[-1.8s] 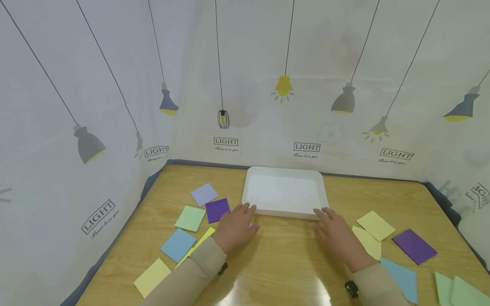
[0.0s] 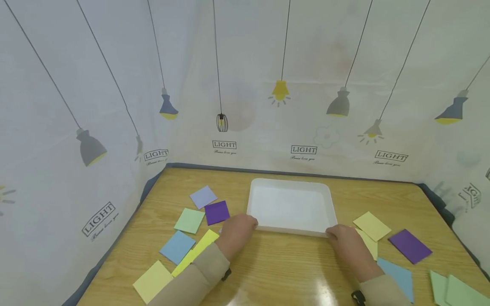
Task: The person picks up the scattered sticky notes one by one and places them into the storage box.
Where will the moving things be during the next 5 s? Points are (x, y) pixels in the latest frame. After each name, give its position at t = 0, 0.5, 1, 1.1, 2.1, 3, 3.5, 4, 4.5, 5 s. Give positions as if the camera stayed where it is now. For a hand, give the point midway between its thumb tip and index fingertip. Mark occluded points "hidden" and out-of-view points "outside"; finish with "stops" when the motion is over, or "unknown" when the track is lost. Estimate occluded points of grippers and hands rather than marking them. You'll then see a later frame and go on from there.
white rectangular tray: (292, 207) (294, 214) (294, 223) (294, 224) (296, 230) stops
left hand: (250, 226) (255, 234) (255, 246) (255, 247) (252, 252) stops
right hand: (324, 231) (328, 239) (332, 249) (332, 250) (333, 260) (344, 236) (347, 228) stops

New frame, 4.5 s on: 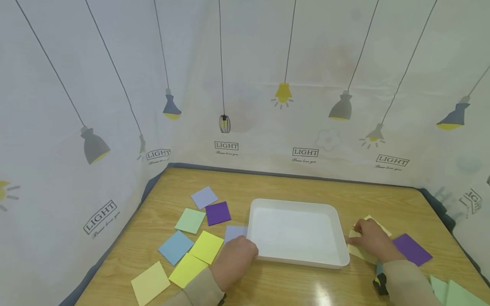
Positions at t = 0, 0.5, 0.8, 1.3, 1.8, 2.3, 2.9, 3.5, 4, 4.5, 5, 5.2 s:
pale yellow sticky note pad: (360, 247) (360, 246) (361, 247) (362, 248) (361, 246) (362, 238) (351, 230) (332, 232) (330, 240) (329, 246) (326, 249) (325, 250)
right hand: (346, 231) (346, 229) (347, 228) (349, 224) (351, 223) (355, 218) (341, 210) (321, 214) (316, 221) (314, 228) (310, 232) (310, 231)

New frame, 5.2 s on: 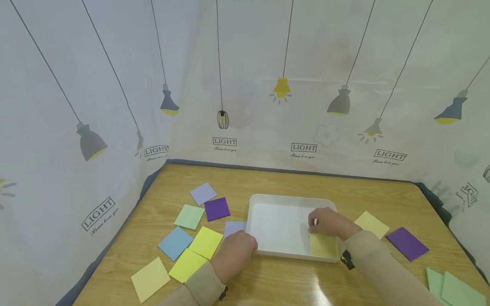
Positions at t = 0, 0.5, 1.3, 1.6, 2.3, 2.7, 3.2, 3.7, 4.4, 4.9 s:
right hand: (308, 226) (307, 228) (309, 229) (310, 229) (314, 222) (321, 217) (326, 220) (339, 221) (355, 220) (360, 216)

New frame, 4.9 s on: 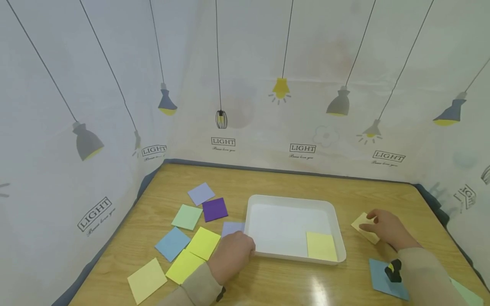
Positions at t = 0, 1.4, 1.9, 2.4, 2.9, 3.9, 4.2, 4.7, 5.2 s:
pale yellow sticky note pad: (368, 228) (369, 228) (369, 228) (368, 228) (368, 228) (363, 225) (359, 224) (356, 223) (355, 222)
right hand: (359, 217) (361, 220) (361, 220) (364, 213) (366, 209) (357, 207) (351, 207) (346, 207) (346, 206)

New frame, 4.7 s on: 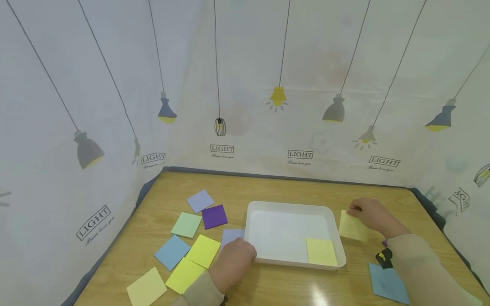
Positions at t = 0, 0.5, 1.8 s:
pale yellow sticky note pad: (354, 225) (355, 224) (339, 226)
right hand: (345, 211) (345, 210) (329, 211)

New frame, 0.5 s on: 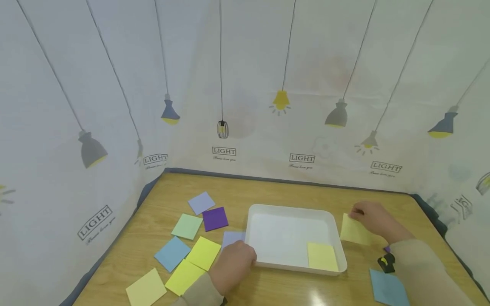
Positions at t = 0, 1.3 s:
pale yellow sticky note pad: (356, 229) (340, 230)
right hand: (346, 214) (330, 215)

